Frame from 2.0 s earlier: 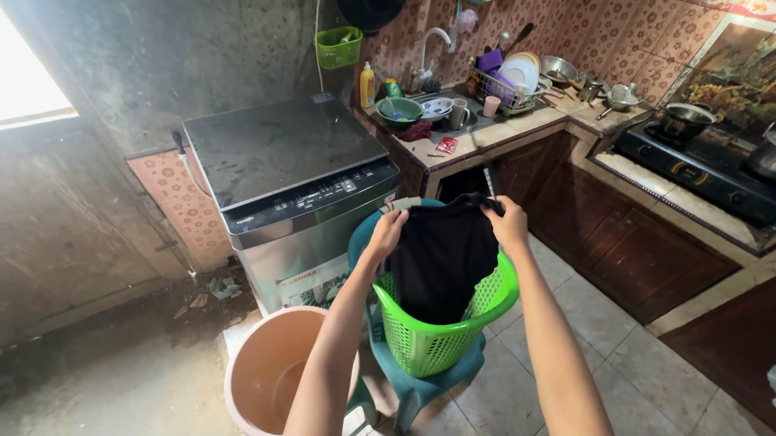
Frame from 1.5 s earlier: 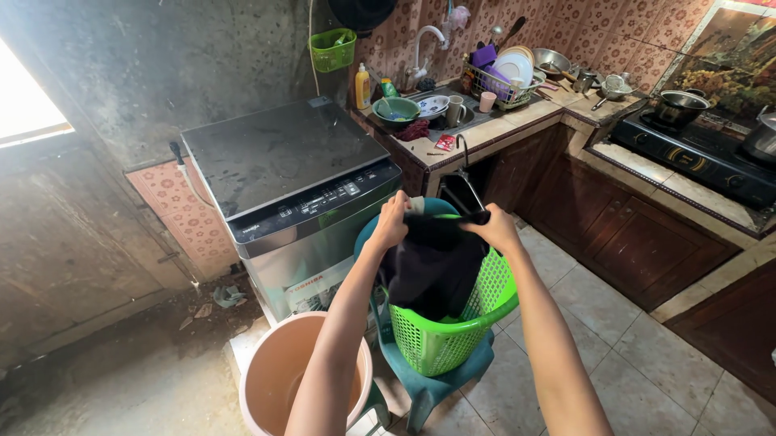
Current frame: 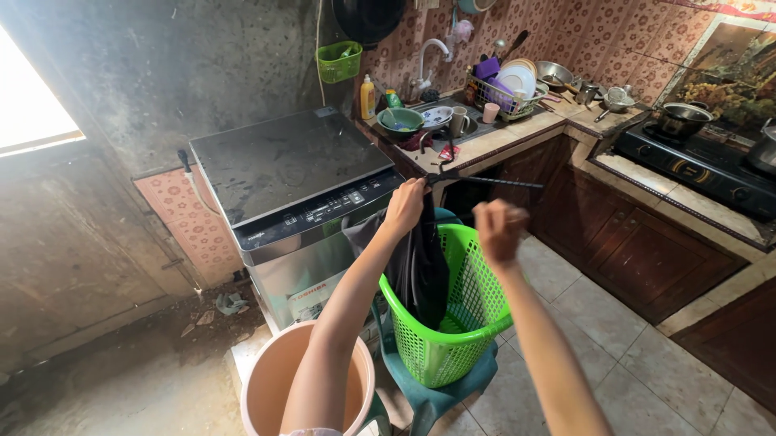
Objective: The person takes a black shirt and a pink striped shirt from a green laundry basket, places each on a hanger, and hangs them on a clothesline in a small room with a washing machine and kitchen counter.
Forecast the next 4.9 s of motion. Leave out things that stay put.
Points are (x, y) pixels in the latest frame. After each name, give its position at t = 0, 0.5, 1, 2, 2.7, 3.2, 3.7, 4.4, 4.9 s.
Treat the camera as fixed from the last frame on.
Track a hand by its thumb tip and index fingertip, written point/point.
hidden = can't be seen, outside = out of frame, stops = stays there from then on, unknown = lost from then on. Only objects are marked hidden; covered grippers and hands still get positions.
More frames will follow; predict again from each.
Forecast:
black T-shirt: (416, 260) (413, 242) (423, 243) (451, 242) (451, 243) (454, 230) (478, 223) (436, 224) (224, 193)
black clothes hanger: (443, 177) (430, 163) (418, 176) (463, 153) (455, 147) (459, 136) (458, 139) (376, 81) outside
left hand: (425, 189)/(424, 186) (407, 171)/(405, 166) (382, 180)/(385, 173) (378, 172)/(370, 177) (411, 161)/(396, 133) (410, 160)/(401, 144) (444, 182)/(438, 176) (442, 96)/(426, 94) (272, 26)/(231, 9)
right hand: (478, 208)/(478, 209) (469, 233)/(467, 228) (502, 213)/(498, 201) (536, 181)/(540, 180) (528, 175)/(533, 173) (536, 162)/(549, 161) (519, 178)/(530, 166) (474, 123)/(468, 125) (326, 68)/(325, 67)

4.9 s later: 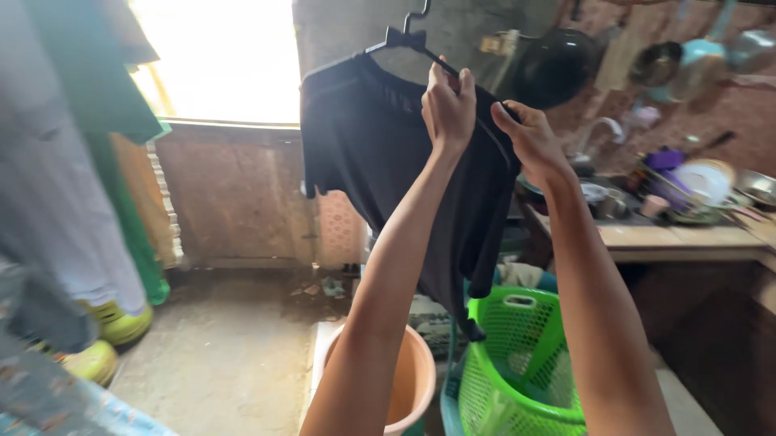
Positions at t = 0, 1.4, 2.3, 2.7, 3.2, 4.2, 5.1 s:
black T-shirt: (386, 176) (218, 85) outside outside (123, 44) (153, 155) (153, 155)
black clothes hanger: (406, 44) outside outside outside outside hidden hidden
left hand: (466, 71)/(443, 57) outside outside outside outside (132, 239)/(110, 224) (351, 309)/(337, 289)
right hand: (494, 106)/(493, 108) outside outside outside outside (162, 173)/(159, 166) (420, 270)/(425, 256)

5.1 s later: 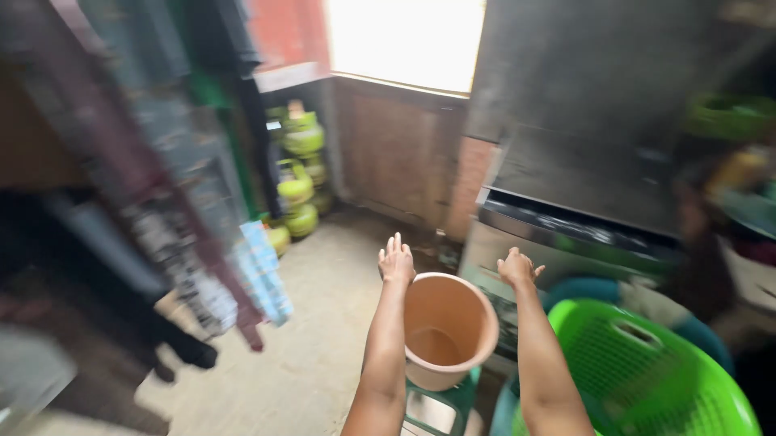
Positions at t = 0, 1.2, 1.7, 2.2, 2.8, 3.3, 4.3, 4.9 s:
pink striped shirt: hidden (572, 424) (545, 401) (549, 405) outside (668, 370) (726, 286) (708, 282)
left hand: (409, 269)/(404, 246) (591, 375)/(599, 364) (583, 407)/(585, 393) (562, 396)/(554, 385) (574, 413)/(561, 385) (643, 332)/(641, 322) (628, 232)/(639, 211) (600, 244)/(606, 231)
right hand: (498, 260)/(512, 249) (608, 397)/(620, 393) outside/(587, 435) (546, 414)/(555, 412) (563, 404)/(574, 409) (682, 346)/(683, 351) (752, 274)/(763, 267) outside

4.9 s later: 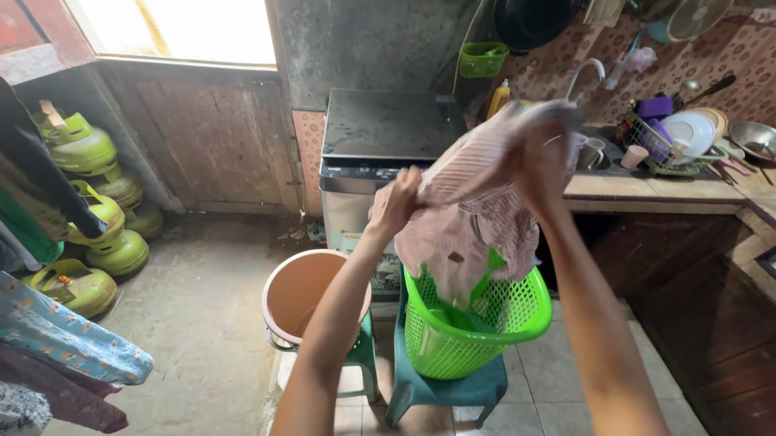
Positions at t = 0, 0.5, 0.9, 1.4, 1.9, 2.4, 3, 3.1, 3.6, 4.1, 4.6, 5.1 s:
pink striped shirt: (475, 206) (458, 241) (494, 208) (451, 264) (472, 250) (473, 276) (464, 275) (467, 268) (467, 268) (461, 276) (460, 254) (503, 225)
left hand: (413, 195)/(414, 183) (468, 201)/(469, 190) (441, 264)/(433, 265) (459, 201)/(468, 200) (458, 260)/(441, 221) (466, 208)/(471, 216) (450, 227)/(460, 234) (453, 260)/(456, 233) (458, 249)/(461, 243) (436, 208)/(464, 214) (437, 228)/(433, 222) (495, 246)/(487, 232)
right hand: (524, 152)/(526, 140) (465, 209)/(488, 176) (561, 111)/(567, 93) (473, 244)/(461, 222) (522, 183)/(510, 179) (501, 234)/(504, 224) (487, 242)/(493, 225) (506, 228)/(506, 220) (497, 230)/(500, 225) (490, 242)/(499, 228) (537, 192)/(527, 195) (533, 128)/(557, 88)

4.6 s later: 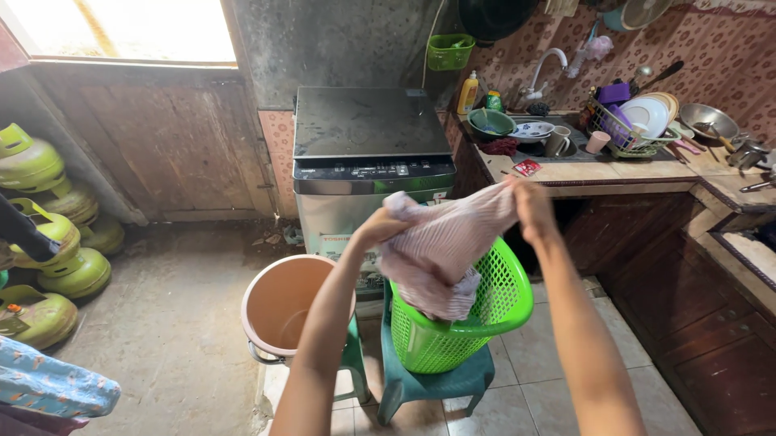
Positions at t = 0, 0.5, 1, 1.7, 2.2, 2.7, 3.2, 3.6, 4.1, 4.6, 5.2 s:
pink striped shirt: (443, 248) (484, 218) (463, 241) (429, 248) (466, 247) (476, 242) (466, 241) (452, 233) (434, 243) (392, 228) (306, 185)
left hand: (418, 224)/(413, 218) (476, 238)/(467, 225) (388, 197)/(393, 199) (418, 169)/(412, 175) (450, 223)/(445, 225) (465, 228)/(464, 223) (422, 223)/(433, 223) (382, 186)/(383, 186) (437, 190)/(418, 157) (373, 146)/(375, 135) (111, 152)/(49, 131)
right hand: (513, 182)/(503, 186) (507, 119)/(528, 77) (549, 180)/(559, 167) (462, 215)/(453, 221) (473, 194)/(479, 167) (503, 192)/(502, 180) (516, 182)/(511, 174) (551, 168)/(536, 167) (431, 148)/(416, 152) (397, 207)/(398, 190) (312, 68)/(319, 39)

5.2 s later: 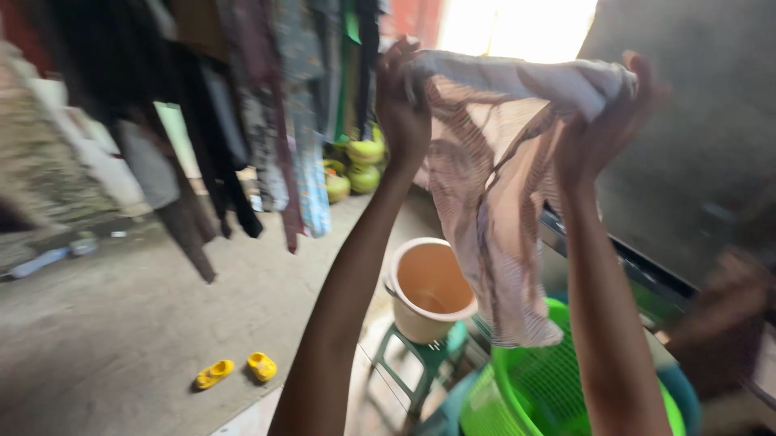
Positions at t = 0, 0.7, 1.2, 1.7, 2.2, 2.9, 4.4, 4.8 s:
pink striped shirt: (500, 182) (313, 207) (272, 252) (253, 265) (252, 249) (205, 281) outside outside
left hand: (419, 94)/(406, 72) (263, 137)/(256, 128) (176, 193)/(169, 189) (159, 193)/(166, 187) (174, 201)/(179, 185) (192, 200)/(164, 184) outside outside
right hand: (574, 108)/(596, 89) (382, 126)/(379, 121) (309, 169)/(299, 165) (292, 173)/(287, 161) (281, 173)/(286, 179) (172, 185)/(170, 187) outside outside

